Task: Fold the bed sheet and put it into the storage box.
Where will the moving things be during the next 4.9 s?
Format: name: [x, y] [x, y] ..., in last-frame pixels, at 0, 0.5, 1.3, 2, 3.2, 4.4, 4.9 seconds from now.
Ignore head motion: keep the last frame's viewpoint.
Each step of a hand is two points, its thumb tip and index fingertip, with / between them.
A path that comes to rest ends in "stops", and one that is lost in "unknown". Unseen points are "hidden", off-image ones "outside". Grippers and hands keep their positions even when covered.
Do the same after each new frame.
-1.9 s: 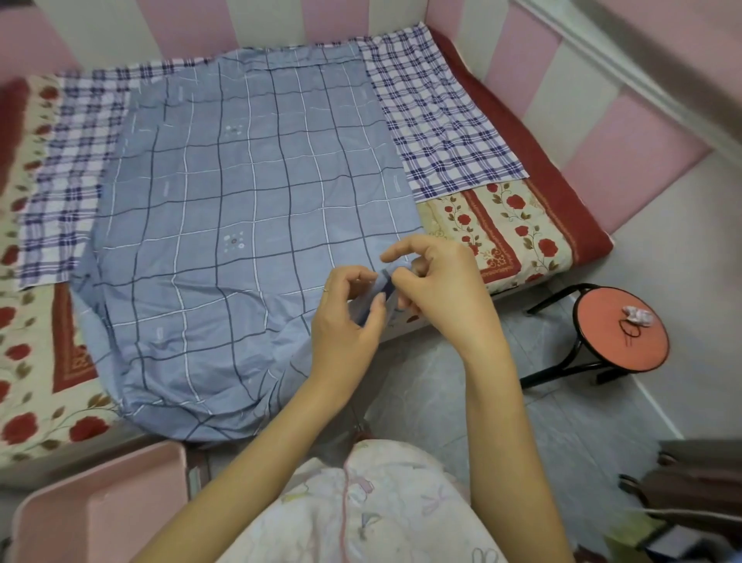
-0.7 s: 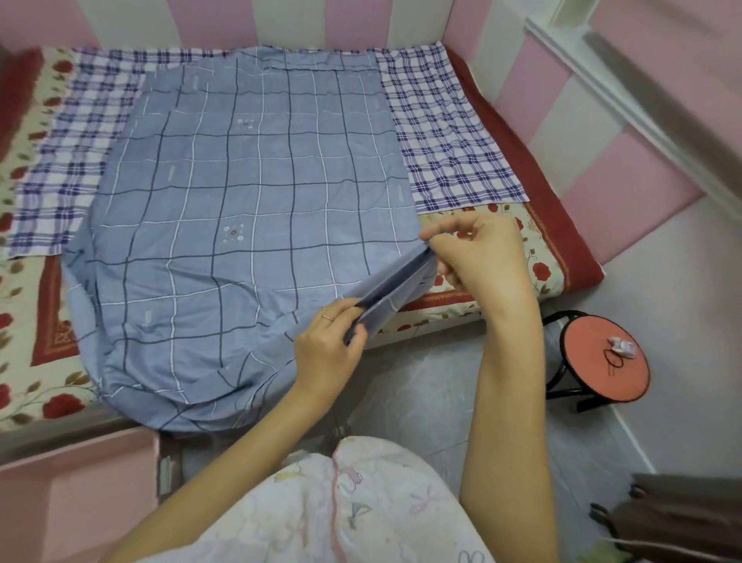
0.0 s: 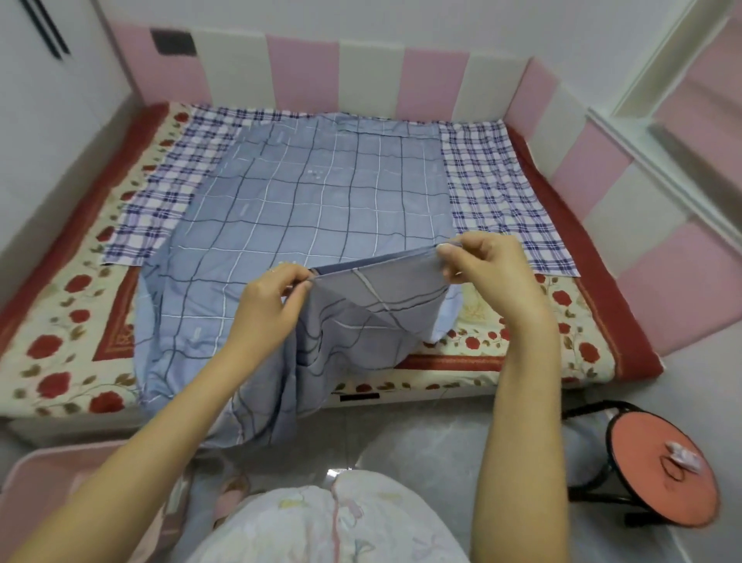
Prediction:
blue grid-patterned bed sheet: [304, 250] [296, 250] [303, 253] [292, 257] [276, 266] [249, 206] [235, 192]
left hand: [306, 281]/[310, 282] [322, 330]/[326, 324] [351, 321]/[358, 319] [296, 343]/[307, 331] [303, 347]/[299, 316] [201, 284]/[205, 263] [201, 254]/[215, 254]
right hand: [439, 254]/[436, 260] [466, 190]/[450, 210] [361, 340]/[367, 321] [358, 321]/[377, 324] [326, 307]/[363, 327] [319, 213]/[300, 187] [336, 211]/[312, 213]

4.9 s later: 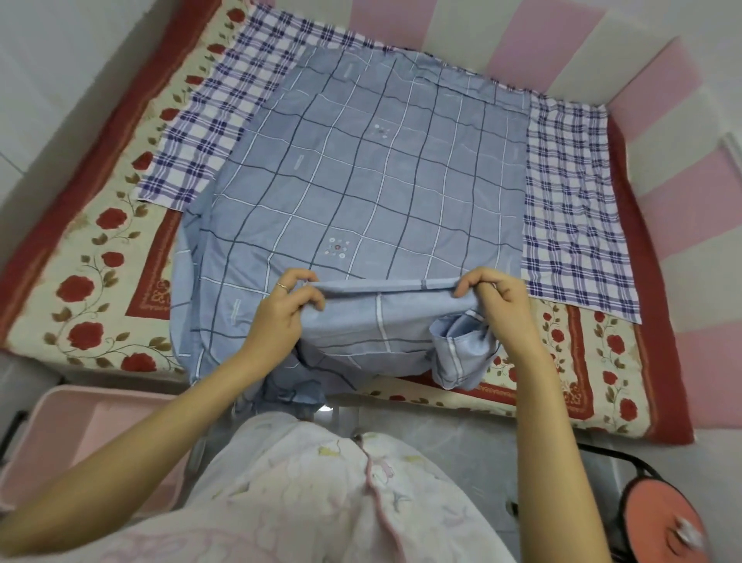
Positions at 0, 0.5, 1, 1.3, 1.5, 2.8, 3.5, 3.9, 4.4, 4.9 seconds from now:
blue grid-patterned bed sheet: [359, 234] [388, 234] [414, 234] [413, 231] [415, 232] [414, 246] [410, 244] [402, 236] stops
left hand: [302, 301]/[320, 306] [349, 296]/[353, 291] [355, 275]/[352, 280] [360, 259]/[358, 264] [399, 259]/[398, 264] [397, 293]/[390, 290] [297, 292]/[310, 258] [268, 287]/[290, 263] [299, 273]/[298, 267] [271, 267]/[290, 236]
right hand: [479, 290]/[457, 296] [458, 292]/[461, 276] [501, 252]/[505, 263] [497, 254]/[500, 252] [497, 260]/[503, 228] [455, 269]/[459, 274] [458, 251]/[465, 257] [485, 221]/[485, 229] [496, 224]/[493, 228] [493, 225]/[490, 231]

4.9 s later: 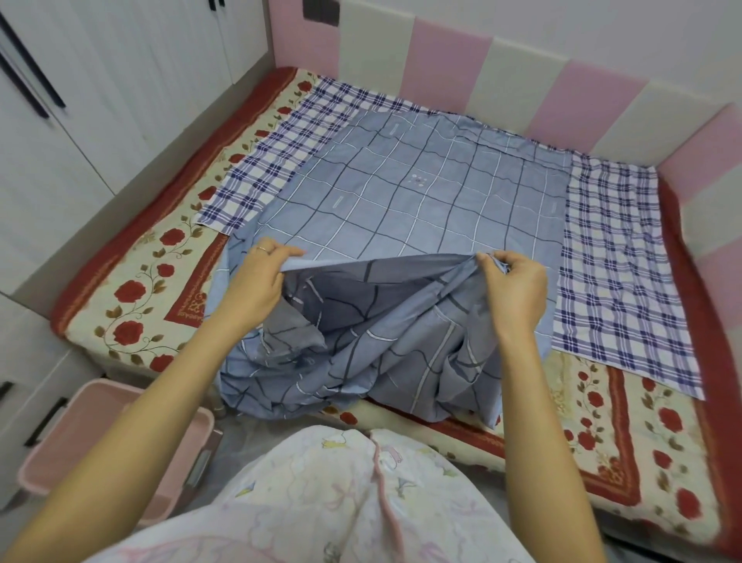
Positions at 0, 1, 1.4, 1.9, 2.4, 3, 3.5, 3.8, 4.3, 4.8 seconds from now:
left hand: [274, 270]/[296, 246] [361, 305]/[367, 281] [342, 320]/[357, 291] [279, 280]/[282, 293] [267, 277]/[277, 286] [265, 269]/[277, 264] [391, 323]/[389, 320] [354, 328]/[369, 324] [309, 355]/[320, 341] [320, 370]/[332, 362]
right hand: [485, 248]/[485, 256] [451, 253]/[454, 287] [463, 250]/[459, 270] [489, 250]/[484, 260] [475, 281]/[473, 297] [466, 295]/[472, 307] [365, 347]/[367, 318] [395, 330]/[415, 336] [430, 307]/[429, 312] [444, 301]/[443, 300]

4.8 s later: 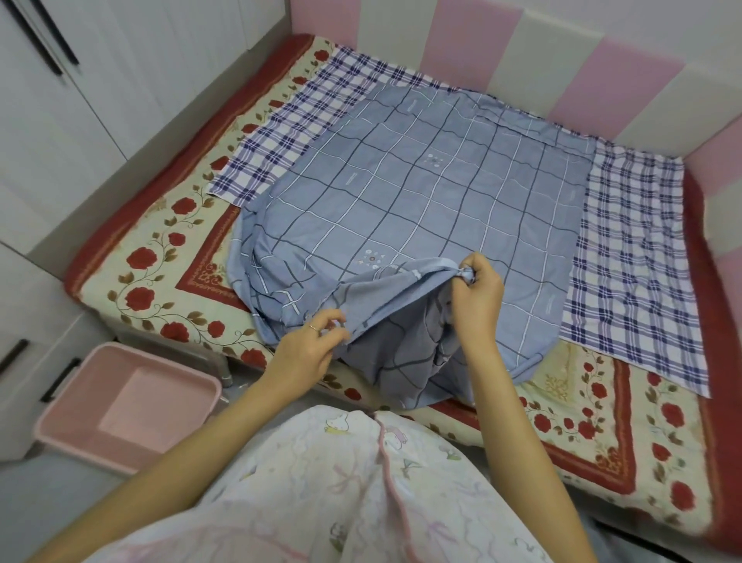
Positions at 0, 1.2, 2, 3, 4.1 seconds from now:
blue grid-patterned bed sheet: [406, 241] [410, 242] [399, 241] [388, 302] [386, 321]
left hand: [332, 343]/[344, 335] [290, 312]/[301, 311] [276, 371]/[281, 372] [198, 482]/[236, 437] [185, 473]/[198, 459]
right hand: [461, 280]/[461, 278] [414, 292]/[437, 288] [439, 439]/[451, 393] outside/[427, 562] outside

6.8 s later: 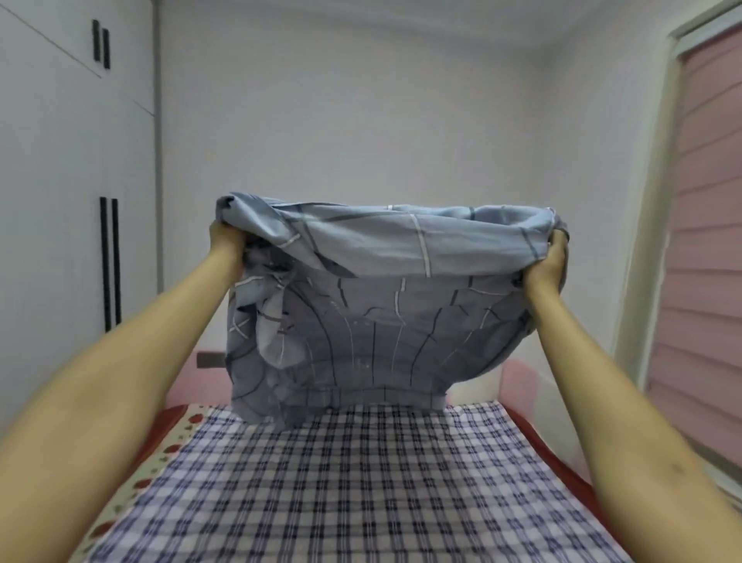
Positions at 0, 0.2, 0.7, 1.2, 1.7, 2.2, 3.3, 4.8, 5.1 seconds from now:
blue grid-patterned bed sheet: [383, 325] [383, 346] [345, 464] [294, 555] outside outside outside outside outside
left hand: [240, 224]/[242, 220] [233, 283]/[245, 283] [202, 464]/[210, 473] outside outside outside outside outside outside
right hand: [557, 225]/[532, 229] [559, 281]/[539, 286] [515, 451]/[513, 465] outside outside outside outside outside outside

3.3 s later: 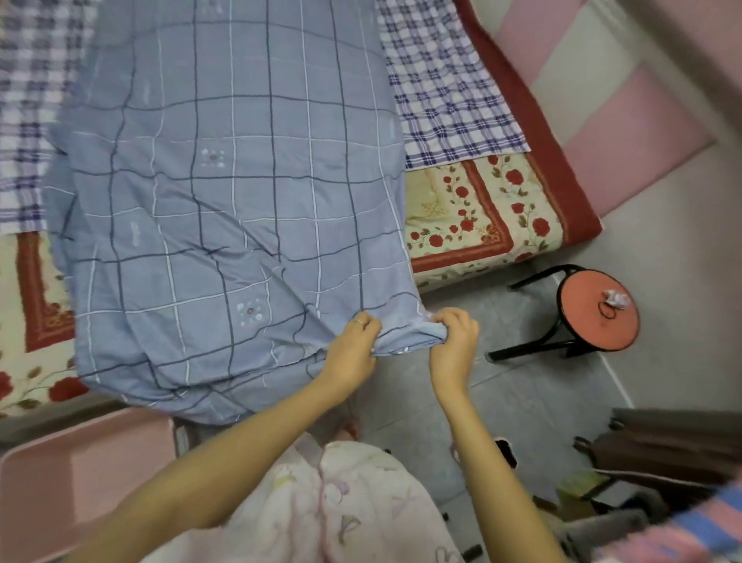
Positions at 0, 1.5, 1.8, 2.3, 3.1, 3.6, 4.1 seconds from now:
blue grid-patterned bed sheet: [232, 186] [252, 188] [255, 192] [259, 193] [257, 202] [252, 198] [257, 193]
left hand: [366, 350]/[371, 340] [368, 365]/[362, 354] [363, 352]/[368, 349] [381, 355]/[377, 337] [394, 332]/[385, 308] [336, 289]/[361, 285] [329, 266]/[352, 270]
right hand: [437, 333]/[428, 326] [365, 327]/[370, 332] [341, 349]/[352, 327] [386, 324]/[389, 321] [402, 290]/[413, 296] [390, 250]/[388, 247] [388, 255]/[384, 254]

